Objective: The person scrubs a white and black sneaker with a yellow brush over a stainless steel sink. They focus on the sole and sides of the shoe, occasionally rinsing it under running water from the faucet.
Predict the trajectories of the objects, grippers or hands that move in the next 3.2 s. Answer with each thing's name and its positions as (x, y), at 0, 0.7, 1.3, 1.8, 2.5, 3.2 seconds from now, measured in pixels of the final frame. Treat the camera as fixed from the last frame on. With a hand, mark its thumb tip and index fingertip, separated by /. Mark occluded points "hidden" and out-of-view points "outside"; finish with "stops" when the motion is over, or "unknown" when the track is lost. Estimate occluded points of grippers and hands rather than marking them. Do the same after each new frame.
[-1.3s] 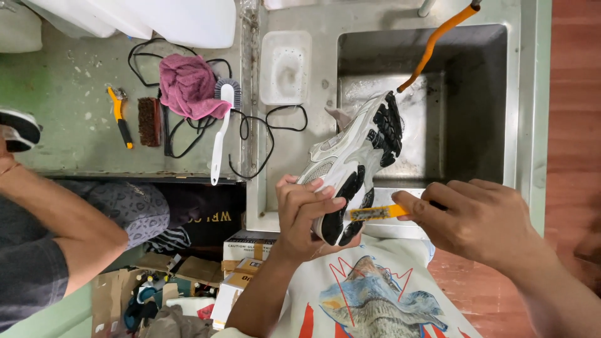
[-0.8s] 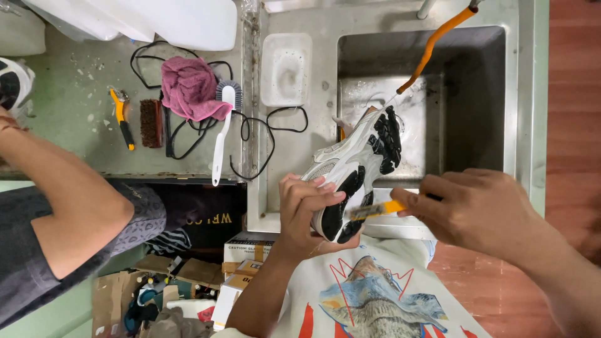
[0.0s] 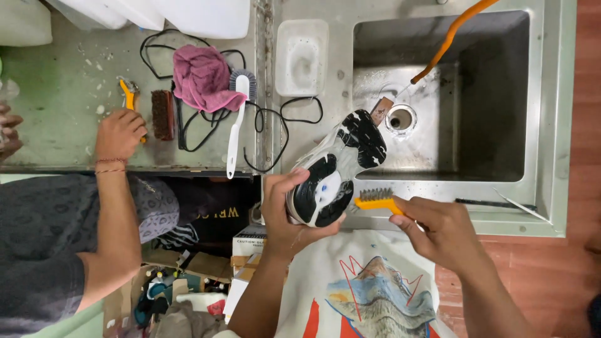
white and black sneaker: (339, 166) (338, 157) (365, 133) (419, 127) (437, 125) (447, 147)
yellow wire brush: (391, 204) (384, 221) (404, 224) (456, 226) (467, 232) (483, 245)
left hand: (341, 212)/(304, 176) (353, 217)/(315, 188) (384, 203)/(342, 191) (443, 207)/(401, 194) (455, 208)/(405, 194) (459, 225)/(412, 213)
right hand: (396, 215)/(386, 203) (391, 225)/(386, 209) (404, 231)/(399, 211) (456, 238)/(455, 216) (468, 244)/(465, 220) (490, 254)/(476, 229)

